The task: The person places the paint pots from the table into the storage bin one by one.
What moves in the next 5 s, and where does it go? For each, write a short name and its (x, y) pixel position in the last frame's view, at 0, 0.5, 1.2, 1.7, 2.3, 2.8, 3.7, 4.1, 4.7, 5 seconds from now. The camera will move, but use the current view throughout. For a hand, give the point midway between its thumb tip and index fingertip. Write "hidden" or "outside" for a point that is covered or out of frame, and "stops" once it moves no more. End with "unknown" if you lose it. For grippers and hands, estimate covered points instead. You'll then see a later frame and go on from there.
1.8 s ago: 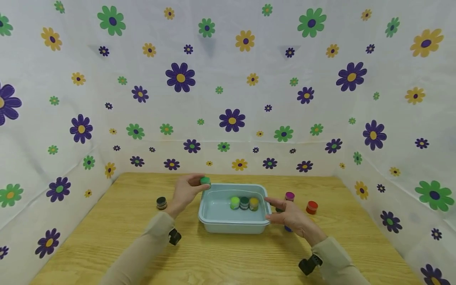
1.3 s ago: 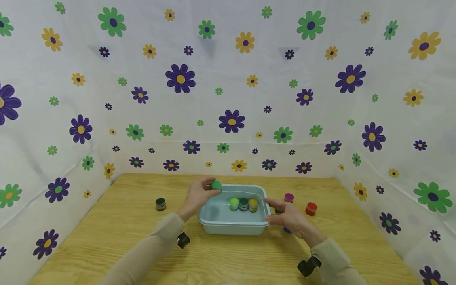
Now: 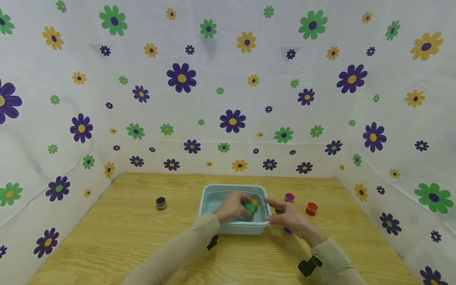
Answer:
left hand: (252, 206) (254, 211) (255, 210) (254, 208) (253, 203) (247, 194) (211, 190) (193, 193) (169, 192) (167, 194)

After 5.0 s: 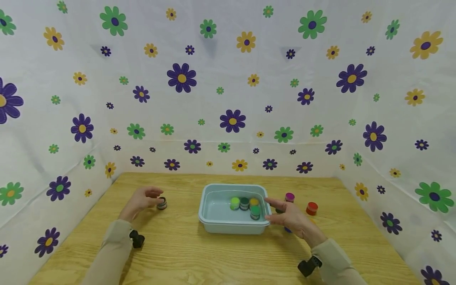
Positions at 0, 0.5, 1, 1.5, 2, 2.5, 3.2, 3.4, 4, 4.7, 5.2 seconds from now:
black paint pot: (162, 203) (161, 202) (166, 201) (181, 193) (194, 188) (211, 189) (229, 198) (233, 202) (239, 206) (242, 211) (245, 212)
left hand: (167, 194) (168, 200) (173, 198) (186, 191) (199, 185) (215, 187) (233, 196) (237, 199) (244, 205) stops

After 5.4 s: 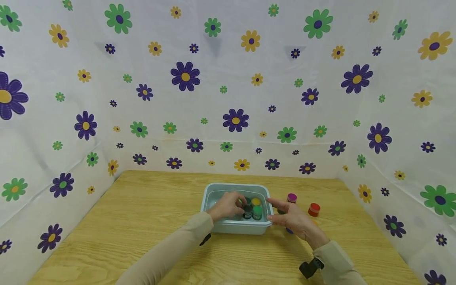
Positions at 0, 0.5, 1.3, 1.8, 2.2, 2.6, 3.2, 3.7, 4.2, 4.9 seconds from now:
blue paint pot: (289, 230) (289, 230) (289, 230) (289, 230) (289, 230) (289, 230) (292, 225) (286, 216) (276, 203) (257, 198)
left hand: (246, 207) (245, 201) (229, 192) (212, 195) (209, 197) stops
right hand: (267, 205) (267, 205) (270, 204) (279, 196) (283, 205) (288, 216) (289, 223) (282, 212) (272, 200) (253, 196)

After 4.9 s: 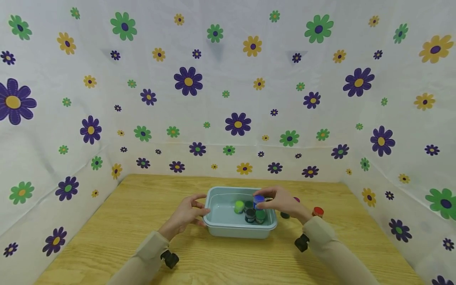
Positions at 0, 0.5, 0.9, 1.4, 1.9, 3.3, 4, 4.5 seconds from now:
blue paint pot: (259, 202) (246, 204) (241, 210) (240, 213) stops
right hand: (255, 199) (243, 202) (240, 207) (239, 211) (239, 212) (264, 198) (291, 204) (305, 215)

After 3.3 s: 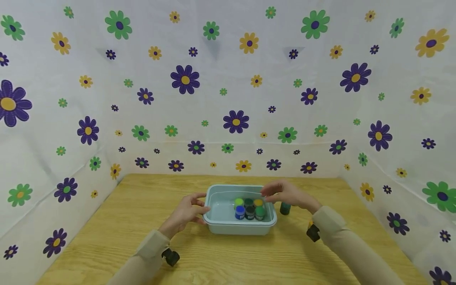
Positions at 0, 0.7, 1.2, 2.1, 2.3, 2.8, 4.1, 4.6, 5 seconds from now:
orange paint pot: (311, 225) (311, 225) (311, 225) (314, 226) (310, 224) (295, 213) (258, 197) (243, 197) (232, 197)
right hand: (264, 195) (290, 200) (304, 210) (310, 224) (307, 221) (292, 210) (254, 194) (240, 193) (229, 193)

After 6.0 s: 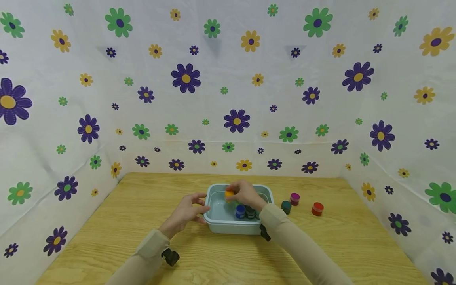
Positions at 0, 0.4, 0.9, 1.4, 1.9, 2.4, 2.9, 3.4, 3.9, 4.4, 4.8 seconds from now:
right hand: (227, 192) (227, 196) (228, 198) (229, 199) (229, 197) (235, 193) (249, 187) (269, 186) (280, 193) (282, 202) (283, 204)

